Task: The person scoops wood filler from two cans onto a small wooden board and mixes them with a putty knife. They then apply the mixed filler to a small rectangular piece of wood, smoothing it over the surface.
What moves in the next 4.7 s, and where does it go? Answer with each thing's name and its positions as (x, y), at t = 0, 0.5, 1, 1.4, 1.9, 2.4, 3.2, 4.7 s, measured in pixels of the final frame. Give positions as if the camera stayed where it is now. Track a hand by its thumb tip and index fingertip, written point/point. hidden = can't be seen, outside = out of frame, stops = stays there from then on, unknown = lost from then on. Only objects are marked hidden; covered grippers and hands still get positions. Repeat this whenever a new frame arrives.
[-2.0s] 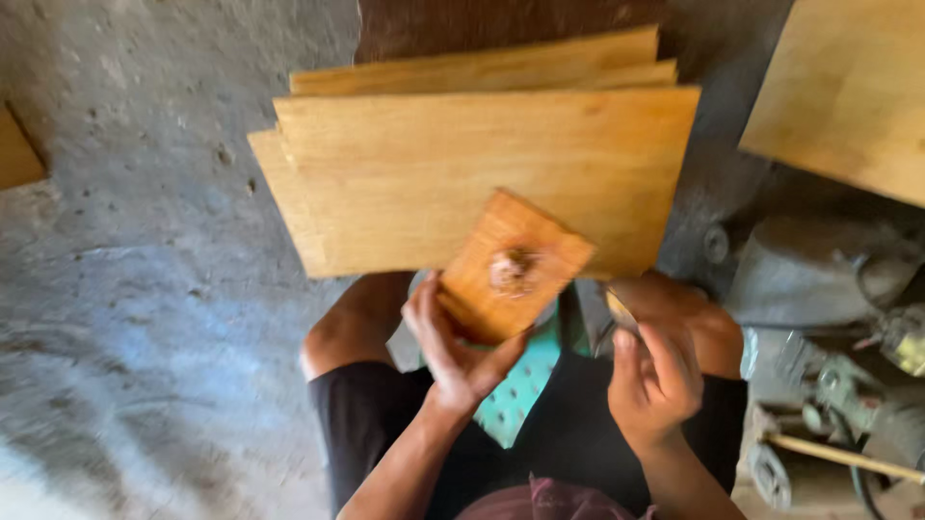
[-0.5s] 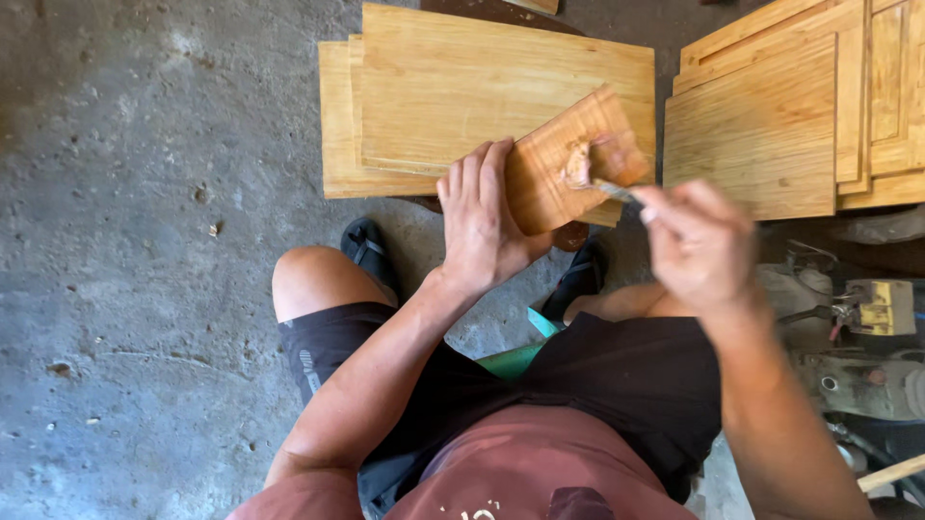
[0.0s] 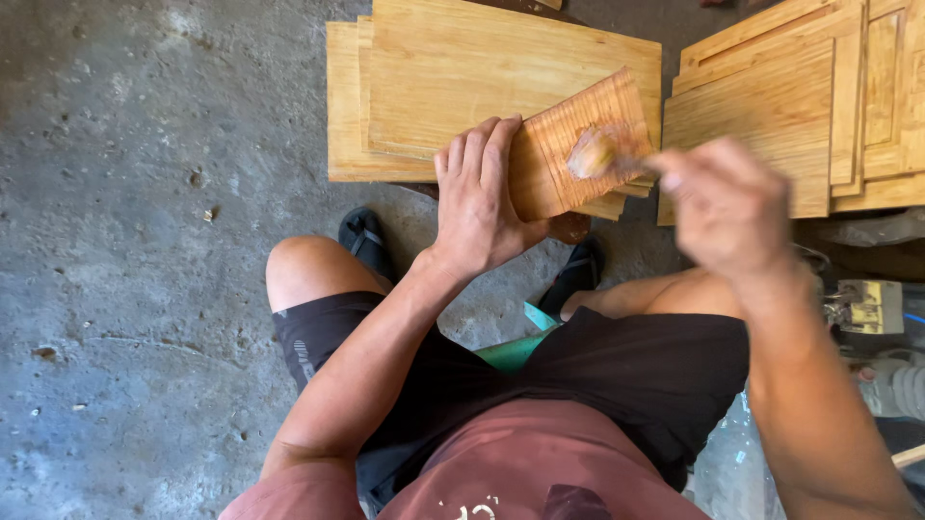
small wooden mixing board: (574, 147) (566, 146) (544, 149) (501, 135) (340, 172) (347, 169) (422, 103) (480, 107)
putty knife with dark handle: (650, 166) (638, 154) (612, 171) (560, 155) (412, 168) (420, 171) (496, 110) (537, 127)
left hand: (539, 222)/(514, 117) (533, 219)/(503, 119) (517, 217)/(484, 122) (484, 213)/(433, 123) (371, 238)/(262, 186) (377, 232)/(275, 178) (440, 170)/(361, 93) (482, 179)/(426, 92)
right hand: (679, 169)/(648, 164) (647, 170)/(639, 140) (622, 180)/(598, 166) (591, 167)/(571, 159) (443, 180)/(423, 173) (449, 183)/(428, 173) (532, 126)/(516, 116) (561, 142)/(547, 129)

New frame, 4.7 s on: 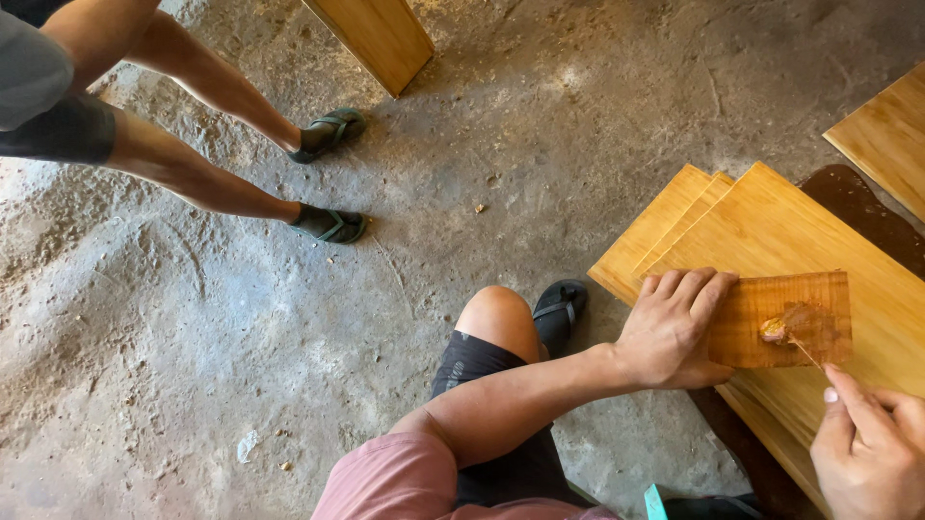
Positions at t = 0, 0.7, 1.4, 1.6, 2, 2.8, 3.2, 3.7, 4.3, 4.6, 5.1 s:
small wooden mixing board: (773, 319) (798, 325) (822, 332) (821, 337) (802, 328) stops
putty knife with dark handle: (821, 367) (839, 373) (879, 382) (880, 391) (881, 389) (850, 376) (822, 378) (869, 384) (879, 387) (878, 391) (809, 392)
left hand: (718, 371)/(730, 272) (747, 380)/(755, 277) (754, 374)/(779, 282) (749, 376)/(779, 285) (743, 370)/(767, 281) (736, 363)/(762, 285) stops
right hand: (838, 402)/(832, 378) (868, 426)/(858, 398) (877, 413)/(870, 387) (895, 423)/(878, 389) (889, 411)/(874, 383) (875, 427)/(862, 388) (859, 418)/(850, 388) (867, 420)/(847, 388) (874, 411)/(857, 382) (866, 413)/(852, 388) (831, 419)/(839, 396)

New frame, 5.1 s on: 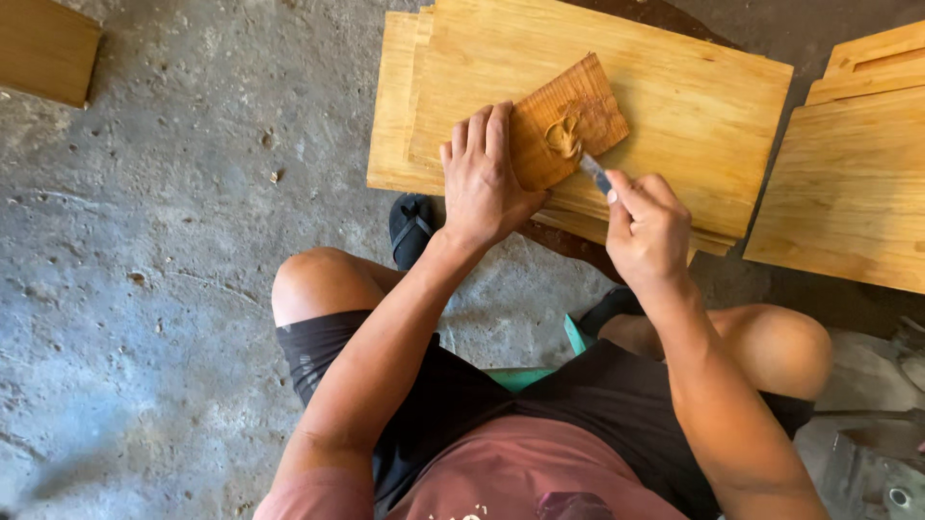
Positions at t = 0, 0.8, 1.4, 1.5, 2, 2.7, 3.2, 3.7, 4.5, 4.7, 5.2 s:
small wooden mixing board: (564, 123) (565, 123) (565, 123) (565, 124) (563, 122) (565, 112) (578, 104) (637, 88) (611, 88) (607, 88) (588, 86)
putty knife with dark handle: (598, 175) (609, 167) (607, 167) (617, 157) (637, 153) (680, 147) (625, 134) (697, 139) (718, 147) (698, 154) (647, 161)
left hand: (539, 192)/(505, 100) (537, 191)/(504, 99) (535, 190)/(503, 100) (536, 194)/(503, 102) (538, 191)/(504, 97) (547, 177)/(498, 91) (576, 168)/(508, 108) (609, 176)/(554, 82) (577, 162)/(538, 72) (575, 162)/(533, 70) (564, 163)/(518, 71)
right hand: (624, 187)/(618, 163) (621, 198)/(615, 174) (633, 181)/(622, 158) (633, 181)/(619, 156) (641, 172)/(645, 130) (681, 177)/(689, 132) (631, 179)/(630, 138) (689, 166)/(699, 167) (725, 166)/(734, 143) (704, 171)/(714, 147) (664, 185)/(663, 162)

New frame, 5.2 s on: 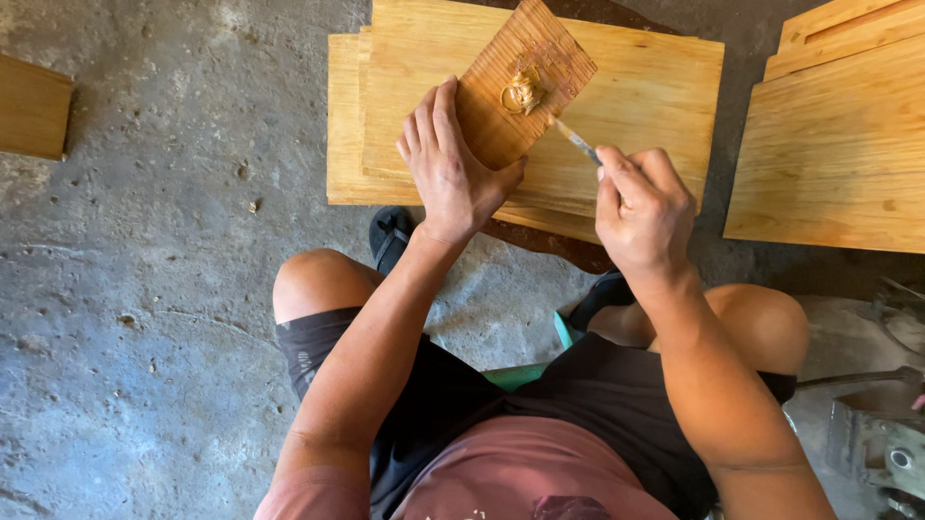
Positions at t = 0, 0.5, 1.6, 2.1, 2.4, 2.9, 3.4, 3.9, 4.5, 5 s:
small wooden mixing board: (522, 84) (544, 97) (541, 104) (538, 107) (542, 110) (541, 108) (530, 107) (523, 107) (528, 112) (538, 117)
putty knife with dark handle: (587, 149) (607, 139) (637, 119) (566, 158) (584, 143) (598, 147) (631, 118) (553, 160) (576, 151) (607, 139)
left hand: (513, 160)/(449, 76) (524, 167)/(470, 84) (527, 175)/(473, 92) (524, 174)/(468, 94) (526, 181)/(473, 95) (525, 181)/(470, 96) (518, 177)/(458, 94) (514, 169)/(453, 93) (518, 179)/(459, 100) (525, 185)/(472, 106)
right hand: (607, 171)/(601, 148) (618, 158)/(618, 144) (663, 151)/(649, 128) (605, 172)/(586, 152) (616, 165)/(600, 145) (620, 160)/(610, 143) (653, 153)/(637, 127) (587, 174)/(567, 154) (598, 164)/(589, 150) (629, 152)/(622, 143)

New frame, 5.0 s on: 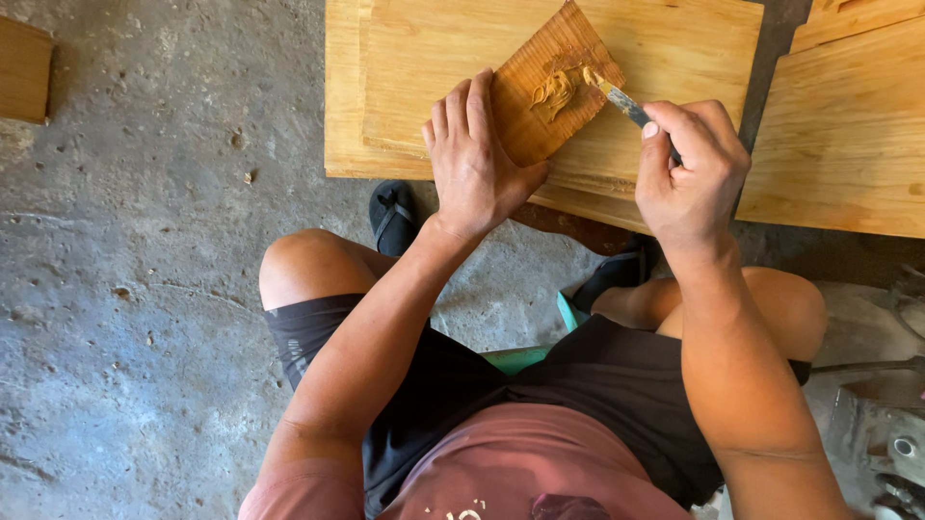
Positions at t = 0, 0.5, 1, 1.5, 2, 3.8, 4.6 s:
small wooden mixing board: (555, 82) (554, 84) (553, 84) (552, 85) (574, 97) (329, 335) (130, 480)
putty knife with dark handle: (632, 108) (628, 109) (627, 112) (623, 114) (791, 83) hidden (436, 208)
left hand: (537, 159)/(484, 68) (539, 159)/(482, 69) (538, 159)/(483, 68) (538, 159)/(482, 69) (556, 153)/(503, 67) (399, 358)/(270, 339) (235, 467)/outside
right hand: (655, 124)/(648, 113) (655, 126)/(647, 113) (654, 129)/(645, 116) (655, 133)/(644, 121) (815, 129)/(807, 108) unknown

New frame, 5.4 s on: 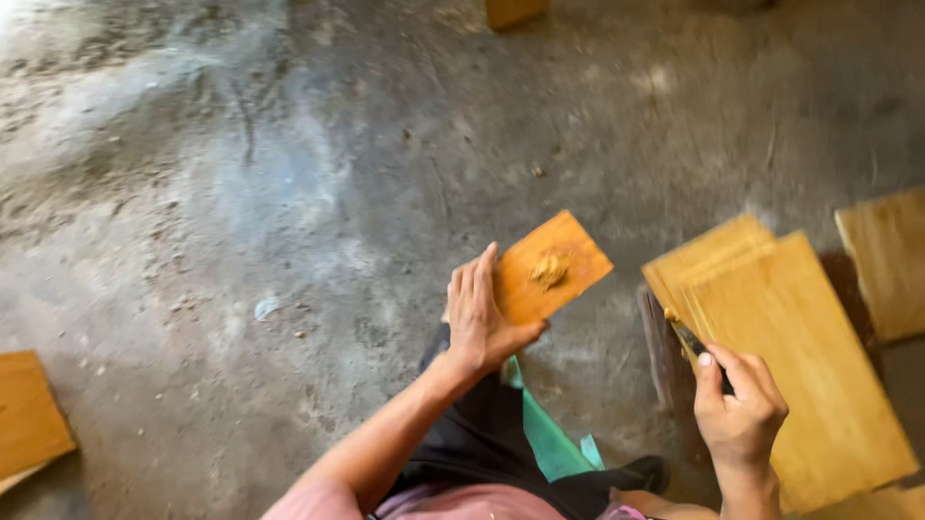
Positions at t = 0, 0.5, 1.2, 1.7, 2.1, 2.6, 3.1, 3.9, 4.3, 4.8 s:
small wooden mixing board: (548, 269) (34, 221) outside outside outside outside outside outside outside outside
putty knife with dark handle: (692, 344) (309, 146) outside outside outside outside outside outside outside outside
left hand: (541, 323)/(493, 246) (108, 305)/outside outside outside outside outside outside outside outside outside
right hand: (711, 357)/(713, 349) (337, 151)/(321, 131) outside outside outside outside outside outside outside outside

